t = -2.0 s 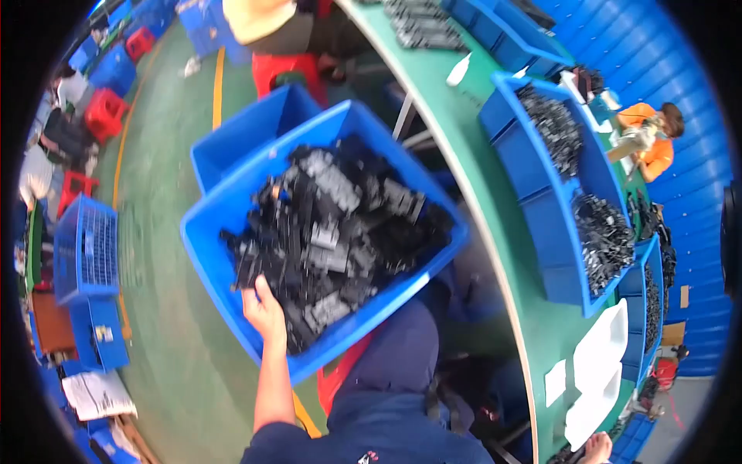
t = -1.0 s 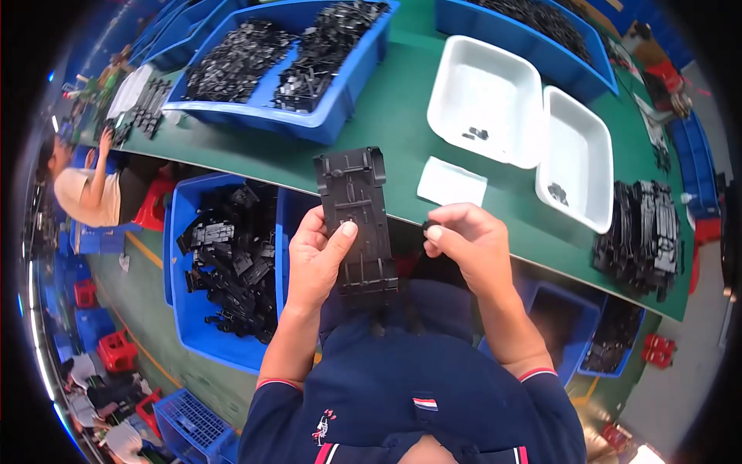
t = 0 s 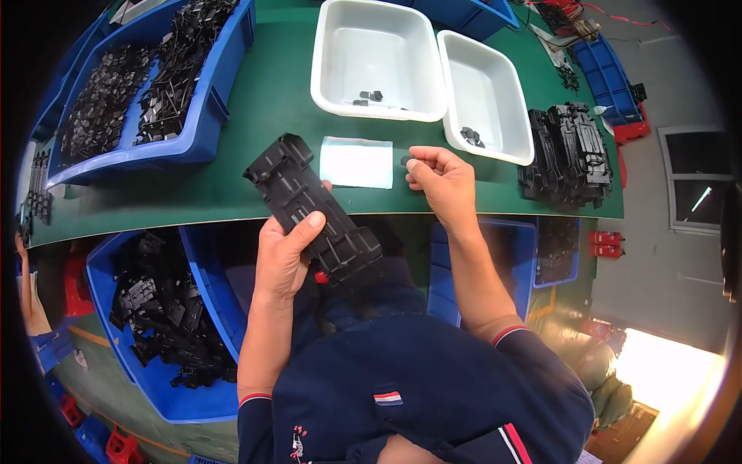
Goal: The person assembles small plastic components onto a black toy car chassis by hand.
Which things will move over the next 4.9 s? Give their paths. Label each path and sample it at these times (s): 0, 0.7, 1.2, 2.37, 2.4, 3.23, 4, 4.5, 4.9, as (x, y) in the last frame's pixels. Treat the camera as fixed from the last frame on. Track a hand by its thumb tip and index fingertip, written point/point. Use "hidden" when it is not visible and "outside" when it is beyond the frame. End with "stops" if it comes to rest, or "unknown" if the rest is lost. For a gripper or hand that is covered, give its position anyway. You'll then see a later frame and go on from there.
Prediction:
black toy car chassis: (314, 211) (326, 211) (324, 211) (243, 257) (243, 257) (250, 278) (259, 285) stops
small black plastic piece: (406, 161) (389, 163) (387, 163) (335, 224) (335, 224) (333, 224) (336, 223) stops
left hand: (321, 213)/(319, 187) (328, 208)/(324, 182) (329, 204)/(325, 189) (253, 248)/(249, 242) (254, 249)/(249, 243) (284, 268)/(254, 248) (297, 268)/(278, 251) (300, 269)/(292, 249) (300, 268)/(288, 249)
right hand: (411, 162)/(411, 153) (401, 167)/(396, 160) (401, 171)/(394, 162) (344, 226)/(344, 214) (344, 227)/(343, 215) (341, 228)/(341, 218) (344, 226)/(346, 219) stops

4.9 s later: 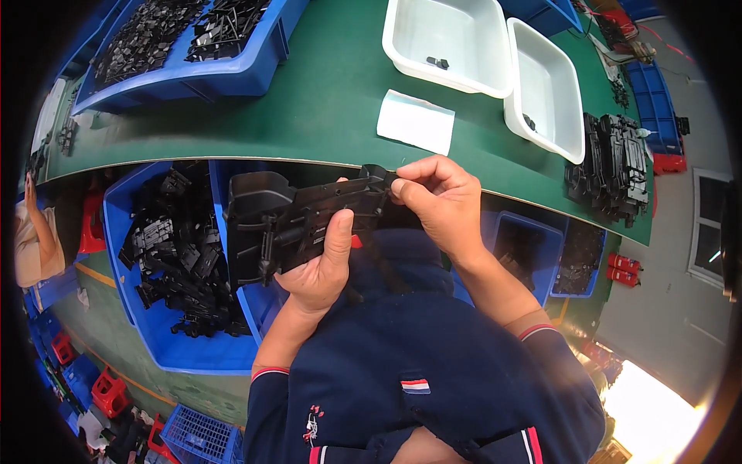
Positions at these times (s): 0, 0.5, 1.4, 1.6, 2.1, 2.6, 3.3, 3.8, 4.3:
black toy car chassis: (305, 223) (308, 220) (294, 212) (297, 209) (293, 197) (313, 192) (362, 176) (379, 172) (380, 172)
small black plastic piece: hidden hidden hidden hidden hidden hidden (460, 125) (443, 128) (473, 118)
left hand: (349, 213)/(341, 189) (351, 215)/(340, 188) (322, 208)/(311, 185) (323, 204)/(310, 184) (298, 200)/(279, 171) (316, 194)/(298, 167) (375, 179)/(367, 151) (388, 166)/(379, 139) (391, 165)/(381, 139)
right hand: (398, 183)/(401, 176) (397, 185)/(395, 178) (398, 185)/(398, 185) (397, 187)/(397, 189) (543, 114)/(543, 109) (537, 119)/(538, 115) (467, 131)/(467, 123) (453, 134)/(451, 128) (482, 125)/(479, 114)

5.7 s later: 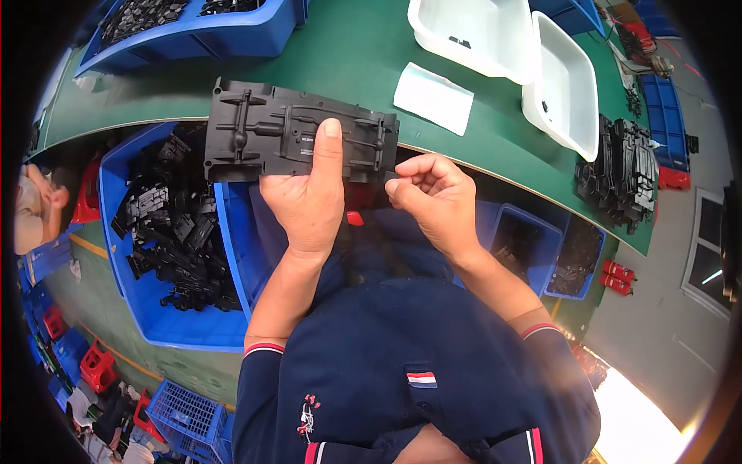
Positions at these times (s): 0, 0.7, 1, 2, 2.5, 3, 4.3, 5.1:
black toy car chassis: (301, 135) (309, 131) (312, 129) (334, 137) (360, 148) (371, 145) (392, 142) (386, 169)
small black plastic piece: hidden hidden hidden hidden (462, 43) (518, 94) (461, 106) (454, 119)
left hand: (330, 124)/(324, 120) (345, 126)/(340, 121) (348, 125)/(344, 120) (340, 124)/(331, 106) (364, 138)/(357, 120) (381, 139)/(378, 125) (412, 140)/(406, 113) (409, 179)/(410, 175)
right hand: (392, 183)/(398, 172) (389, 182)/(395, 172) (390, 181)/(395, 172) (537, 65)/(526, 58) (471, 47)/(466, 39) (526, 99)/(521, 88) (471, 111)/(468, 103) (467, 122)/(462, 113)

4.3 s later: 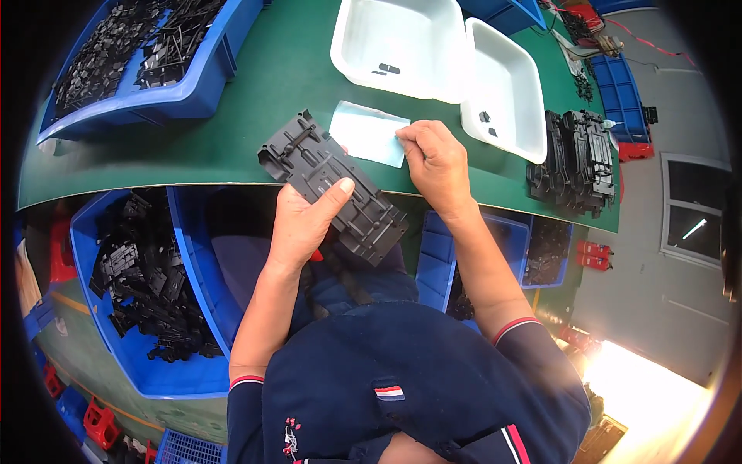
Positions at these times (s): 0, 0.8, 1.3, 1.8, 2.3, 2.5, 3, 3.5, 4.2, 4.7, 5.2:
black toy car chassis: (332, 188) (328, 216) (309, 225) (308, 227) (308, 229) (308, 231) (309, 236) (312, 222) (304, 225) (307, 228) (314, 218)
small black plastic piece: (398, 136) (387, 158) (331, 199) (327, 206) (331, 205) (330, 205) (331, 210) hidden hidden hidden hidden
small black plastic piece: hidden hidden hidden hidden hidden hidden hidden hidden hidden (384, 71) (429, 69)
left hand: (349, 184)/(342, 154) (352, 223)/(353, 217) (341, 233)/(339, 216) (339, 234)/(339, 221) (341, 233)/(337, 215) (341, 233)/(335, 210) (338, 231)/(338, 221) (346, 232)/(342, 214) (330, 235)/(325, 213) (331, 238)/(324, 218) (337, 225)/(332, 206)
right hand: (408, 138)/(405, 132) (399, 159)/(395, 148) (340, 199)/(342, 194) (335, 207)/(340, 203) (338, 207)/(344, 204) (338, 206)/(344, 203) (340, 211)/(343, 208) (345, 197)/(345, 190) (407, 77)/(408, 72) (392, 75)/(394, 70) (438, 67)/(433, 62)

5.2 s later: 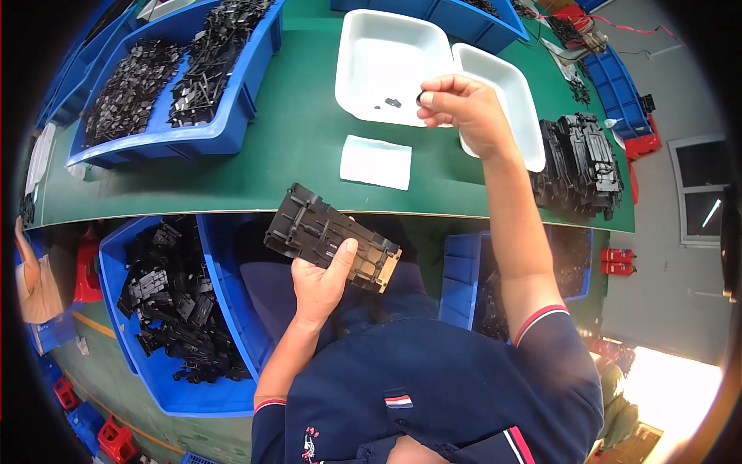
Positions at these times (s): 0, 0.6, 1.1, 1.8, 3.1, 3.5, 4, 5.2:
black toy car chassis: (333, 238) (353, 213) (354, 213) hidden (348, 225) (356, 214) (358, 212) (313, 239)
small black plastic piece: (421, 99) (418, 155) (411, 159) (408, 162) (399, 178) (412, 156) (409, 158) (327, 247)
left hand: (353, 243)/(348, 227) (372, 219)/(363, 192) (377, 220)/(366, 190) unknown
right hand: (427, 96)/(424, 92) (426, 154)/(422, 150) (420, 161)/(418, 155) (419, 161)/(414, 156) (405, 180)/(401, 170) (422, 160)/(420, 153) (420, 160)/(417, 155) (337, 243)/(337, 237)

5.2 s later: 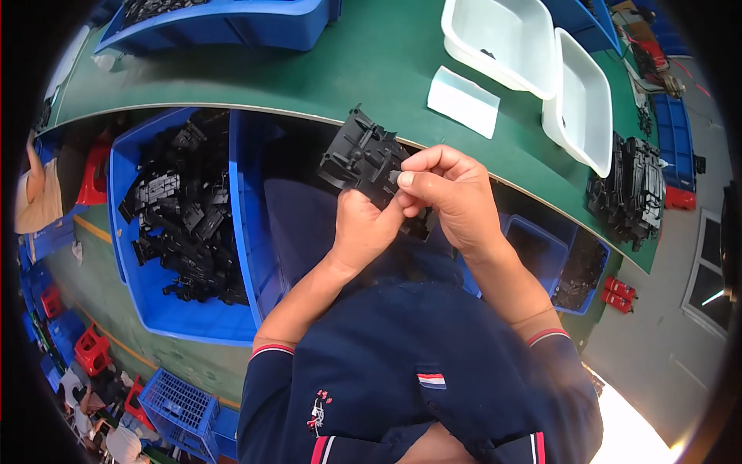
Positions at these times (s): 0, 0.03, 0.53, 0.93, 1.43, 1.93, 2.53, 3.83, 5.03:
black toy car chassis: (371, 166) (369, 165) (363, 164) (368, 163) (373, 162) (374, 161) (378, 164) (376, 165) (547, 174)
small black plastic piece: (394, 176) (391, 177) (368, 196) (370, 197) (375, 196) (377, 197) (380, 199) (380, 199) hidden
left hand: (406, 189)/(407, 190) (404, 189)/(406, 190) (396, 202)/(393, 193) (398, 203)/(394, 195) (400, 201)/(396, 193) (399, 203)/(398, 197) (402, 204)/(394, 168) (407, 212)/(405, 205) (499, 225)/(508, 169)
right hand: (407, 175)/(408, 169) (404, 176)/(405, 170) (380, 195)/(385, 192) (384, 196)/(387, 194) (387, 196)/(391, 194) (390, 196)/(395, 194) (392, 198)/(396, 196) (394, 198)/(389, 189) (563, 207)/(551, 199)

